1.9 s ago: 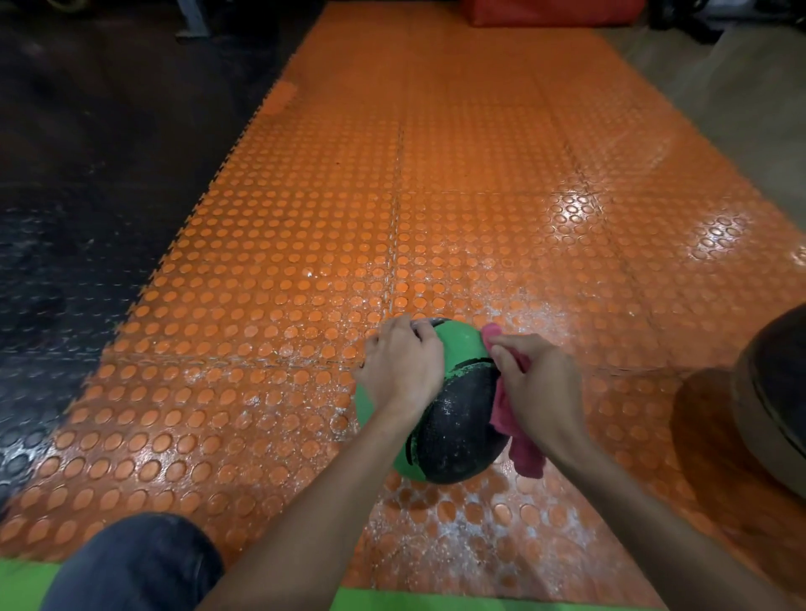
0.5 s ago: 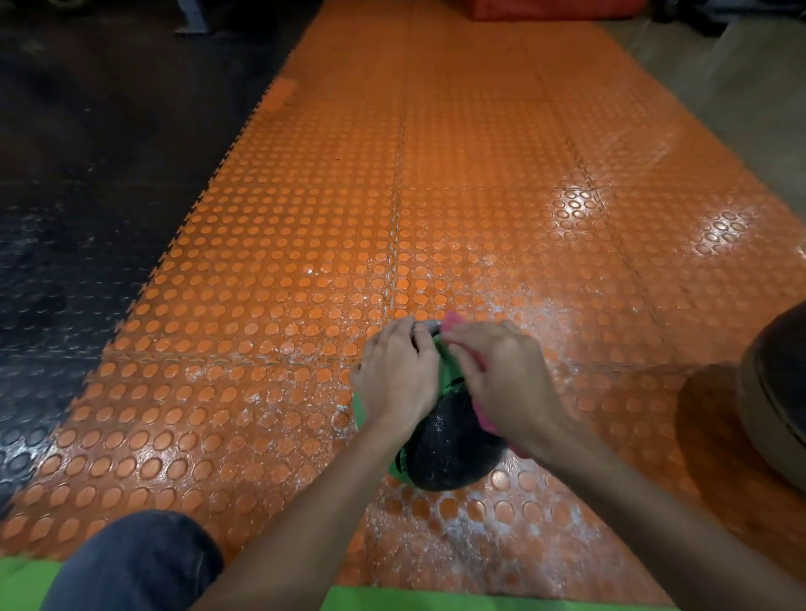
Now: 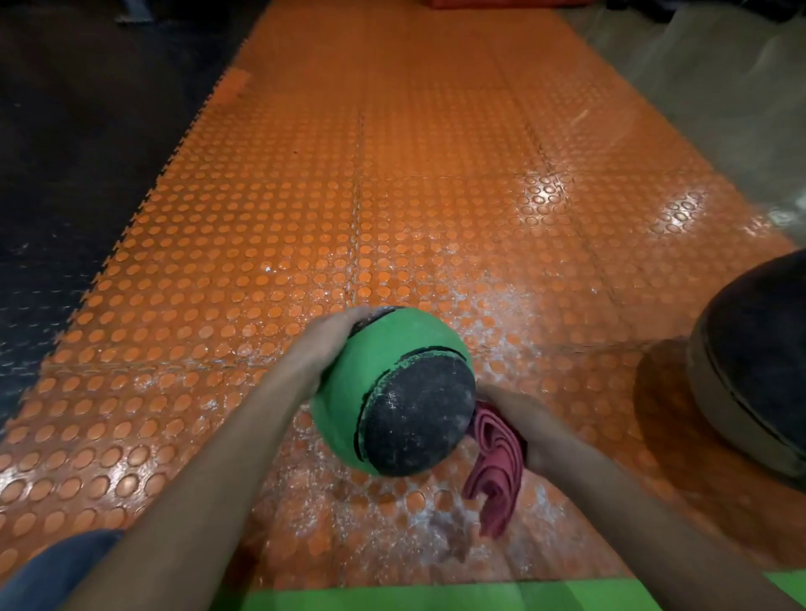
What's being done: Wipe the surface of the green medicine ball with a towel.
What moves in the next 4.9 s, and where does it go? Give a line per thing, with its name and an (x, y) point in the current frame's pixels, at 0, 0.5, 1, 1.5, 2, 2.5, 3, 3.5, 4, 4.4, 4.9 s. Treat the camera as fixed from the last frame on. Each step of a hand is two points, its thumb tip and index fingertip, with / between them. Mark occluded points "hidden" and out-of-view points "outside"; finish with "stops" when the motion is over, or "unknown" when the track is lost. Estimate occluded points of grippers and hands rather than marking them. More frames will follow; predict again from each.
green and black medicine ball: (415, 384) (439, 368) (435, 391) (429, 383) (443, 364) (455, 355) (452, 359) (459, 366) (459, 374) stops
pink towel: (475, 413) (514, 438) (499, 375) (453, 348) (449, 351) (471, 315) (457, 309) (482, 334) (478, 343) (459, 311) (468, 314)

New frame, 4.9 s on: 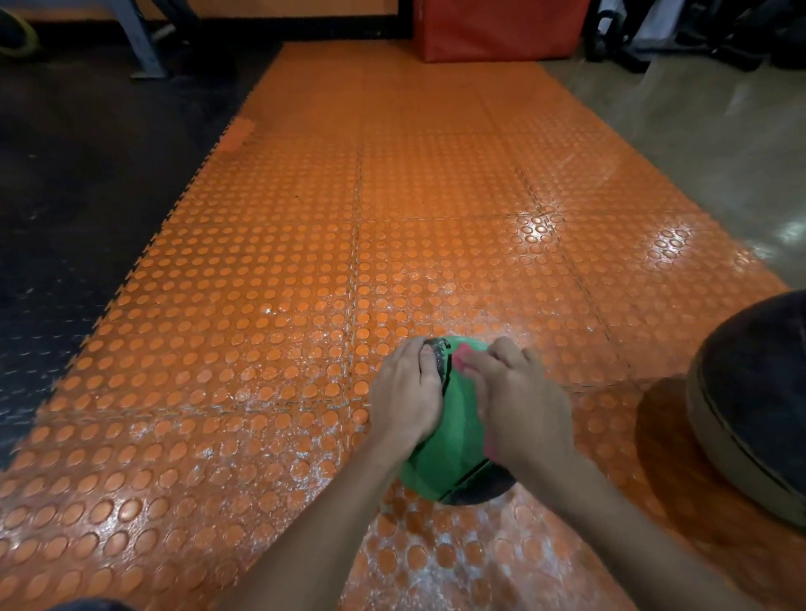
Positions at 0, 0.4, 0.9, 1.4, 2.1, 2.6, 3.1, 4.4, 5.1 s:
green and black medicine ball: (453, 421) (449, 419) (458, 429) (448, 421) (430, 424) (447, 429) (450, 429) (456, 444) (459, 442)
pink towel: (465, 362) (471, 380) (544, 473) (535, 473) (512, 455) (528, 440) (469, 381) (495, 446) (517, 428)
left hand: (427, 343)/(422, 327) (418, 341)/(414, 326) (444, 338)/(443, 359) (409, 336)/(427, 371) (365, 357)/(389, 386) (415, 353)/(409, 349) (422, 347)/(428, 350) (435, 354)/(434, 335) (440, 351)/(439, 340)
right hand: (467, 384)/(454, 361) (472, 408)/(460, 384) (539, 408)/(535, 388) (532, 396)/(521, 384) (500, 380)/(492, 366) (512, 362)/(503, 357) (461, 404)/(456, 398) (476, 371)/(465, 375) (487, 346)/(470, 345)

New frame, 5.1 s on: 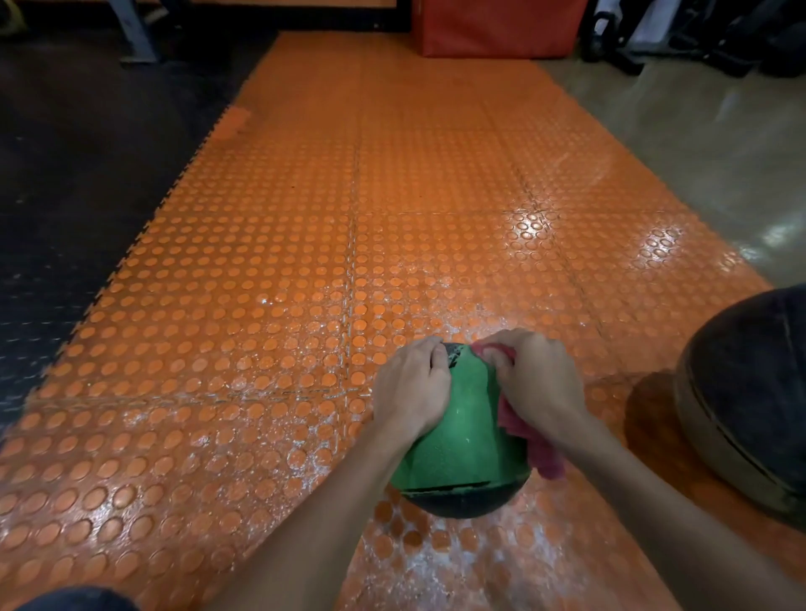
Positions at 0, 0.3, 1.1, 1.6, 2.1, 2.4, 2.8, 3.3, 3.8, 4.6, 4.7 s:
green and black medicine ball: (457, 430) (452, 424) (419, 425) (407, 432) (416, 434) (421, 426) (426, 425) (424, 421) (423, 418) (420, 415) (429, 411)
pink towel: (515, 416) (444, 407) (440, 387) (438, 419) (452, 418) (511, 416) (499, 432) (485, 424) (504, 420) (445, 412) (489, 409)
left hand: (439, 341)/(438, 330) (429, 333)/(448, 349) (390, 337)/(396, 358) (385, 340)/(382, 328) (388, 345)/(382, 331) (387, 339)/(399, 342) (417, 345)/(412, 325) (396, 343)/(391, 325) (375, 345)/(372, 328) (390, 337)/(386, 323) (391, 334)/(383, 319)
right hand: (486, 336)/(470, 335) (442, 416)/(432, 416) (431, 395)/(421, 376) (418, 385)/(405, 385) (434, 377)/(422, 366) (489, 331)/(475, 327) (501, 364)/(488, 358) (482, 363)/(471, 358) (477, 343)/(469, 365) (453, 348)/(455, 340) (471, 323)/(471, 337)

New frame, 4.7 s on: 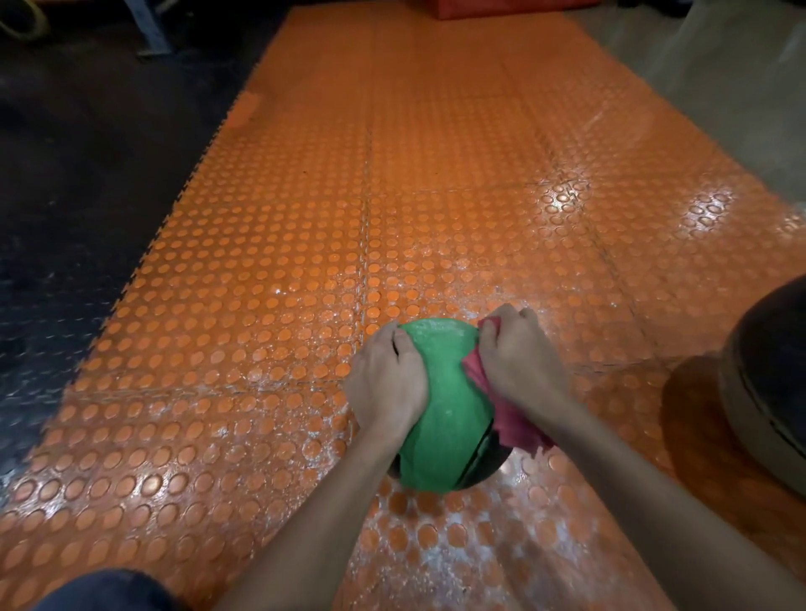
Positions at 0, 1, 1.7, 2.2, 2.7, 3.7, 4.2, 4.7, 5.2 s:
green and black medicine ball: (440, 406) (440, 384) (453, 393) (434, 408) (405, 430) (397, 427) (402, 433) (407, 443) (414, 441)
pink towel: (504, 403) (447, 349) (470, 355) (568, 375) (519, 397) (444, 410) (400, 386) (449, 419) (477, 426)
left hand: (397, 326)/(390, 310) (392, 306)/(389, 298) (428, 306)/(430, 294) (381, 331)/(391, 319) (362, 356)/(353, 330) (372, 344)/(380, 325) (371, 350)/(380, 327) (368, 365)/(379, 341) (380, 356)/(391, 334)
right hand: (483, 311)/(483, 326) (425, 292)/(409, 286) (471, 409)/(453, 366) (549, 304)/(540, 293) (512, 346)/(493, 323) (432, 400)/(427, 366) (398, 423)/(377, 394) (428, 362)/(411, 349) (455, 358)/(439, 340)

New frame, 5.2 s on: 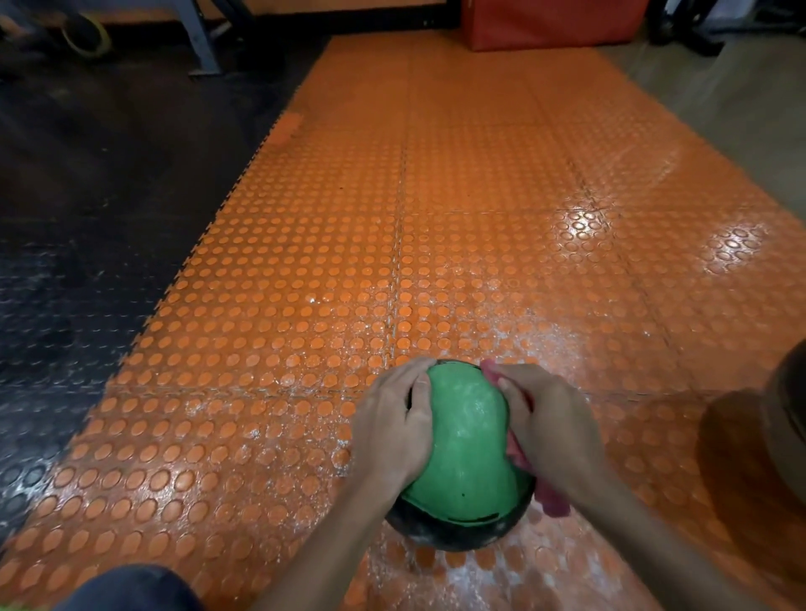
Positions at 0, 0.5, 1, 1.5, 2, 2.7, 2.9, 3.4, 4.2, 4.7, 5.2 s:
green and black medicine ball: (455, 454) (456, 445) (469, 444) (466, 435) (447, 434) (446, 443) (446, 443) (446, 443) (434, 432) stops
pink towel: (518, 443) (521, 430) (531, 429) (609, 473) (540, 396) (507, 373) (510, 396) (506, 386) (604, 323) (467, 371) (465, 383)
left hand: (423, 368)/(432, 346) (427, 357)/(434, 339) (454, 356)/(451, 336) (437, 340)/(440, 316) (455, 357)/(454, 323) (461, 314)/(461, 336) (465, 326)/(467, 332) (489, 354)/(492, 331) (432, 352)/(432, 332) (400, 348)/(398, 329) (395, 352)/(400, 332)
right hand: (497, 375)/(481, 356) (487, 353)/(471, 346) (494, 342)/(483, 359) (606, 399)/(587, 390) (560, 370)/(535, 323) (501, 378)/(512, 368) (505, 370)/(480, 373) (509, 361)/(528, 315) (587, 317)/(588, 255) (444, 380)/(431, 349) (430, 409)/(414, 389)

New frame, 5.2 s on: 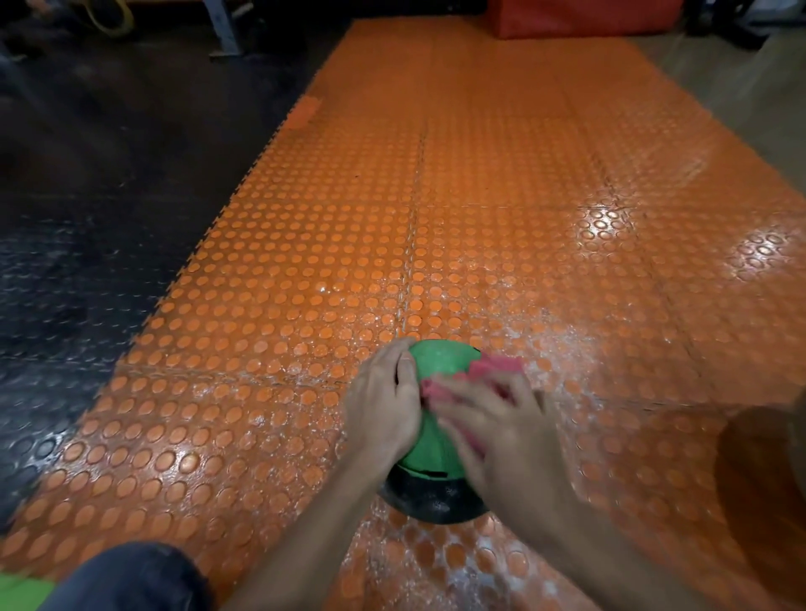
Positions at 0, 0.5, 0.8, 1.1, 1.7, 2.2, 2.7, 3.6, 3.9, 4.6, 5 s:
green and black medicine ball: (440, 431) (445, 430) (453, 430) (435, 411) (455, 402) (459, 427) (471, 444) (479, 448) (477, 447) (478, 432) (471, 431)
pink towel: (476, 384) (492, 406) (537, 375) (497, 391) (584, 380) (532, 368) (538, 374) (560, 382) (502, 381) (514, 384) (526, 400)
left hand: (404, 347)/(410, 327) (418, 343)/(427, 325) (422, 342)/(431, 324) (381, 345)/(375, 330) (461, 328)/(449, 301) (417, 346)/(406, 326) (453, 379)/(443, 349) (470, 387)/(457, 349) (463, 383)/(453, 345) (467, 362)/(454, 328) (453, 348)/(444, 324)
right hand: (438, 410)/(422, 387) (453, 443)/(436, 411) (513, 360)/(506, 348) (481, 397)/(475, 369) (559, 348)/(556, 318) (504, 341)/(501, 321) (522, 372)/(514, 355) (551, 368)/(541, 360) (498, 380)/(487, 367) (503, 382)/(493, 364) (521, 388)/(515, 371)

